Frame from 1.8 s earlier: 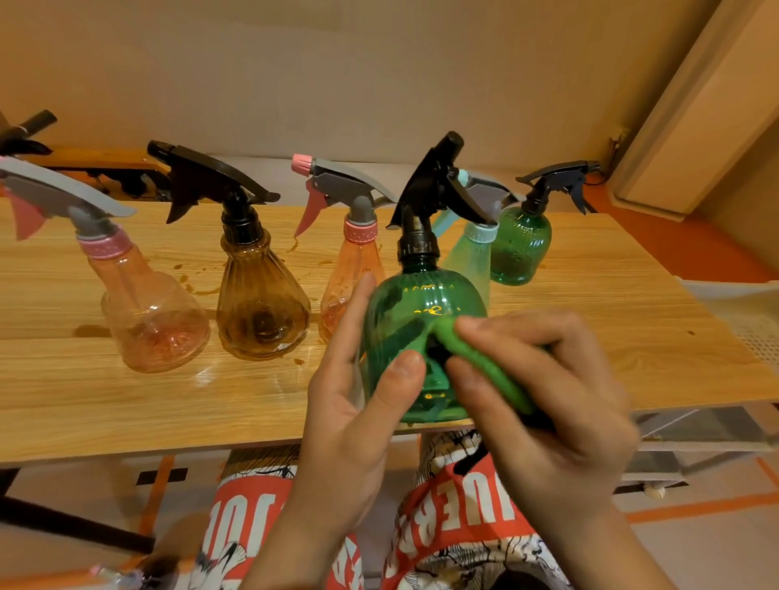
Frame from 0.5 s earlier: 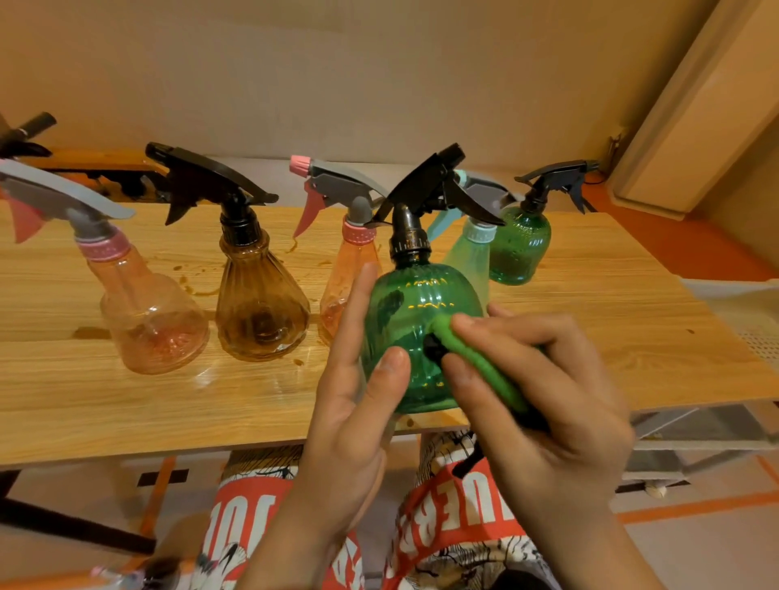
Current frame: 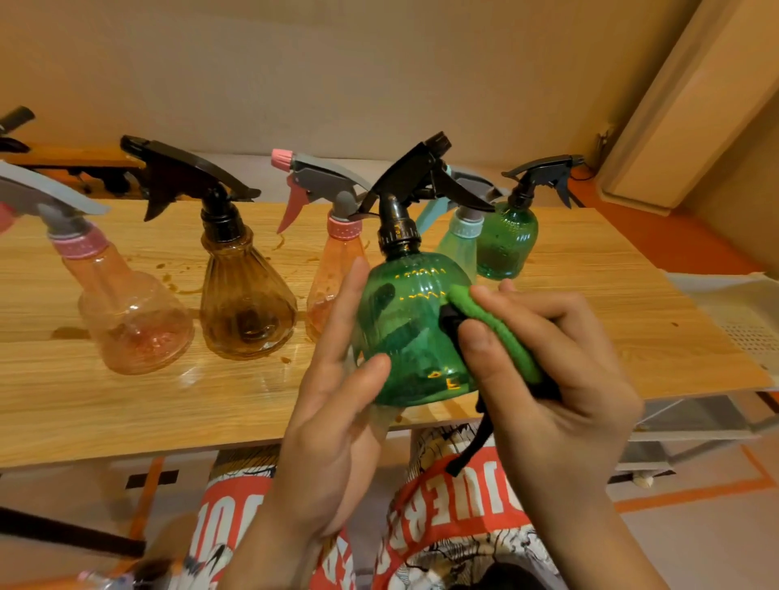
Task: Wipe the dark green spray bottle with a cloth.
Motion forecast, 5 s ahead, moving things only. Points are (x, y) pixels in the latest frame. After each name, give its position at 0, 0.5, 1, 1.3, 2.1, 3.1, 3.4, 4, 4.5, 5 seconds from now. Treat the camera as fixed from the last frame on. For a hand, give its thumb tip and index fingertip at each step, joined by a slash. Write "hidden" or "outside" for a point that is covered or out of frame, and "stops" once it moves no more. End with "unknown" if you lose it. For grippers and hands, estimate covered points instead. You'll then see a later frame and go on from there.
dark green spray bottle: (411, 298) (399, 291) (405, 295) (409, 295) (394, 288) (414, 291) (409, 295) (403, 293) (420, 290) (420, 289)
green and black cloth: (497, 341) (473, 342) (488, 360) (483, 356) (485, 315) (513, 313) (505, 330) (484, 384) (537, 322) (530, 326)
left hand: (396, 361)/(380, 267) (390, 355)/(363, 264) (404, 370)/(372, 266) (407, 367)/(377, 264) (385, 361)/(354, 262) (436, 367)/(360, 250) (433, 361)/(365, 251) (400, 363)/(360, 256) (392, 350)/(358, 273) (403, 341)/(359, 255)
right hand: (472, 330)/(494, 282) (462, 349)/(473, 289) (473, 355)/(482, 295) (474, 352)/(492, 295) (484, 329)/(490, 260) (514, 325)/(507, 267) (502, 335)/(508, 281) (474, 378)/(483, 309) (532, 329)/(544, 263) (521, 344)/(535, 286)

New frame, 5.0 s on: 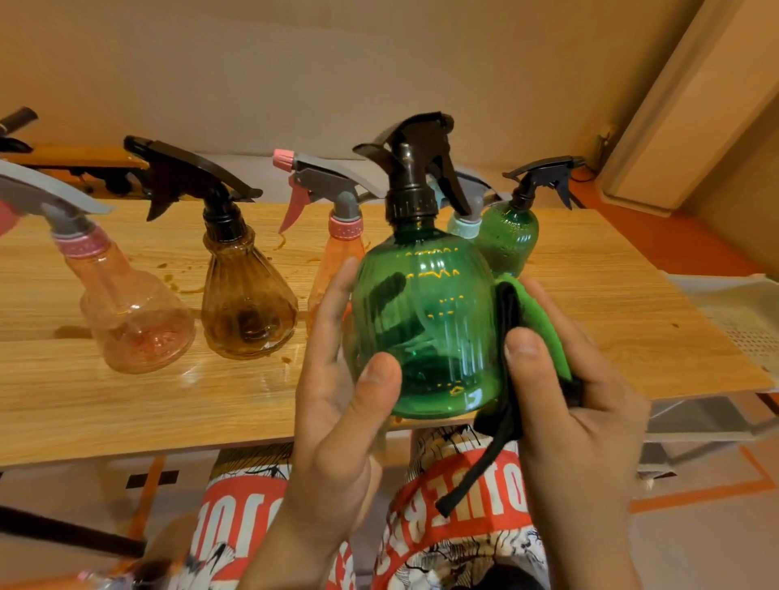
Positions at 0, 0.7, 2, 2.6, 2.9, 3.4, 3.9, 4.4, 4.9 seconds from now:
dark green spray bottle: (421, 290) (414, 283) (391, 282) (422, 287) (423, 279) (429, 279) (419, 291) (406, 280) (421, 285)
green and black cloth: (531, 326) (523, 330) (497, 334) (530, 336) (512, 360) (537, 340) (523, 341) (497, 357) (520, 339)
left hand: (404, 340)/(360, 255) (412, 346)/(355, 248) (394, 339)/(359, 259) (425, 371)/(370, 259) (394, 364)/(369, 261) (410, 378)/(367, 258) (409, 372)/(382, 275) (399, 367)/(360, 271) (430, 357)/(372, 254)
right hand: (522, 344)/(536, 286) (509, 349)/(536, 282) (479, 342)/(508, 279) (522, 345)/(552, 289) (490, 366)/(521, 302) (523, 351)/(550, 294) (512, 356)/(530, 299) (475, 363)/(498, 297) (510, 345)/(534, 288)

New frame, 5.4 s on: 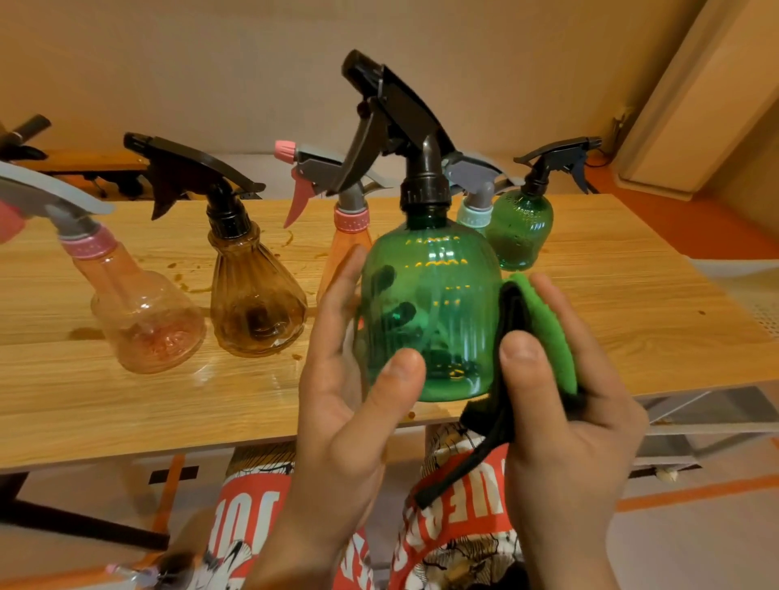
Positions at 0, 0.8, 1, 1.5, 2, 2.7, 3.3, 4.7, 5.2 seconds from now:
dark green spray bottle: (430, 273) (442, 280) (441, 278) (438, 281) (481, 273) (511, 328) (500, 333) (507, 362) (525, 392)
green and black cloth: (538, 335) (552, 342) (549, 340) (497, 402) (602, 338) (648, 310) (618, 299) (672, 342) (678, 352)
left hand: (415, 355)/(373, 250) (432, 374)/(394, 256) (426, 369)/(392, 257) (426, 379)/(373, 249) (451, 359)/(433, 257) (446, 367)/(447, 262) (516, 441)/(437, 251) (552, 518)/(490, 291) (564, 554)/(523, 316)
right hand: (513, 349)/(545, 280) (537, 356)/(570, 292) (527, 352)/(551, 287) (484, 390)/(512, 317) (587, 341)/(629, 268) (630, 324)/(632, 250) (599, 299)/(578, 246) (648, 349)/(637, 255) (660, 364)/(639, 277)

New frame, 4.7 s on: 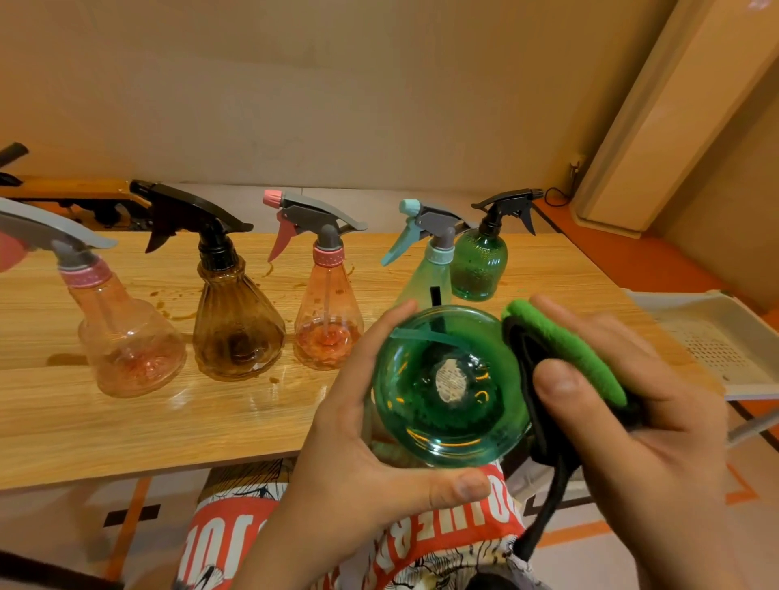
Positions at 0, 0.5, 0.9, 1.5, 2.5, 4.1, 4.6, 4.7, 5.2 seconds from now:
dark green spray bottle: (450, 375) (463, 398) (462, 403) (441, 396) (449, 399) (429, 400) stops
green and black cloth: (562, 355) (569, 363) (546, 354) (518, 383) (501, 348) (488, 394) (483, 403) (481, 404) (475, 413)
left hand: (487, 503)/(435, 318) (496, 532)/(458, 337) (494, 530)/(457, 339) (480, 503)/(431, 321) (505, 508)/(446, 313) (472, 514)/(429, 323) unknown
right hand: (547, 361)/(539, 292) (558, 373)/(541, 308) (513, 366)/(516, 308) (498, 392)/(475, 340) (467, 353)/(471, 299) (467, 409)/(437, 360) unknown

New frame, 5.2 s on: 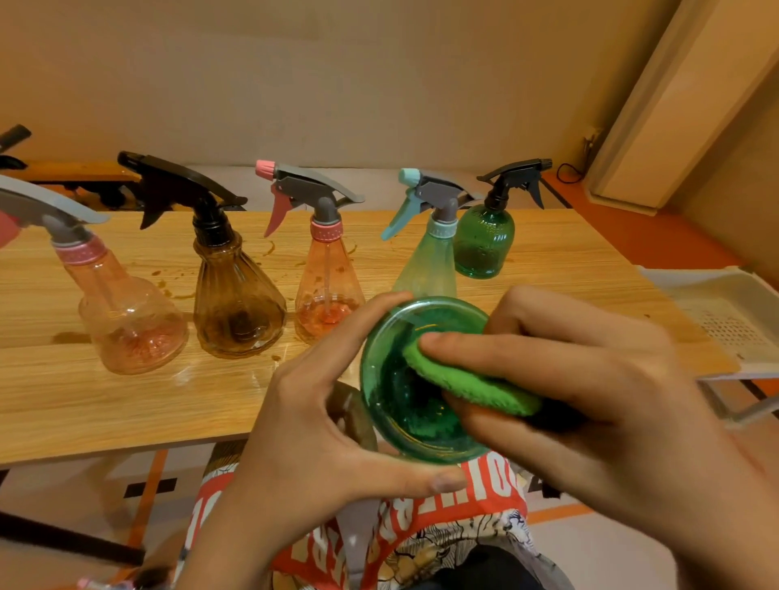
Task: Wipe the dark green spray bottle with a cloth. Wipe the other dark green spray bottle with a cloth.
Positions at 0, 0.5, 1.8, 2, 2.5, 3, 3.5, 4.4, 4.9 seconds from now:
dark green spray bottle: (428, 377) (418, 355) (589, 365) (582, 324) (556, 296) (542, 296) (537, 293) (517, 277) (532, 273)
green and black cloth: (472, 386) (440, 421) (664, 348) (647, 335) (620, 315) (591, 309) (575, 322) (552, 306) (666, 224)
left hand: (460, 490)/(423, 292) (457, 475)/(422, 290) (560, 352)/(588, 331) (559, 347)/(574, 328) (518, 343)/(523, 278) (531, 346)/(518, 271) (531, 336)/(528, 262) (518, 344)/(513, 274) (612, 216)/(664, 153)
right hand: (461, 390)/(427, 338) (426, 430)/(386, 379) (654, 347)/(640, 310) (624, 329)/(627, 303) (589, 311)/(605, 287) (580, 313)/(592, 275) (543, 335)/(568, 282) (527, 312)/(549, 272) (640, 225)/(658, 186)

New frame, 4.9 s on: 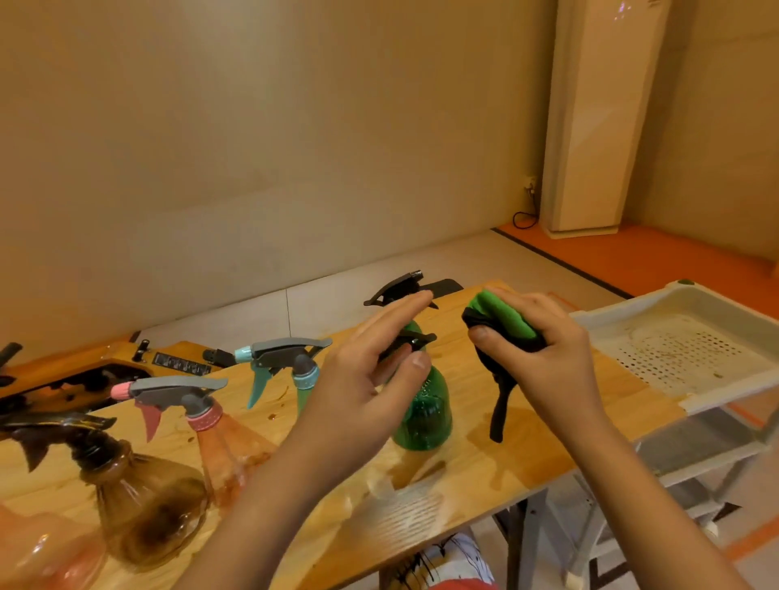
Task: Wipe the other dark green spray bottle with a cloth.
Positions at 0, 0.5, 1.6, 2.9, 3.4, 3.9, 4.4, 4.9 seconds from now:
dark green spray bottle: (404, 310) (404, 310) (428, 223) (178, 471) (193, 445) (137, 496) (127, 524) (127, 532)
green and black cloth: (500, 324) (479, 284) (509, 249) (215, 417) (245, 387) (158, 471) (211, 434) (230, 422)
left hand: (422, 350)/(434, 292) (414, 265)/(433, 225) (398, 153)/(398, 112) (21, 441)/(92, 373) outside/(116, 426) outside/(106, 461) outside/(56, 473) outside/(58, 485)
right hand: (478, 332)/(483, 291) (460, 287)/(465, 254) (483, 248)/(489, 214) (184, 391)/(216, 337) (220, 359)/(232, 320) (122, 505)/(140, 430) (198, 437)/(183, 385) (223, 427)/(209, 375)

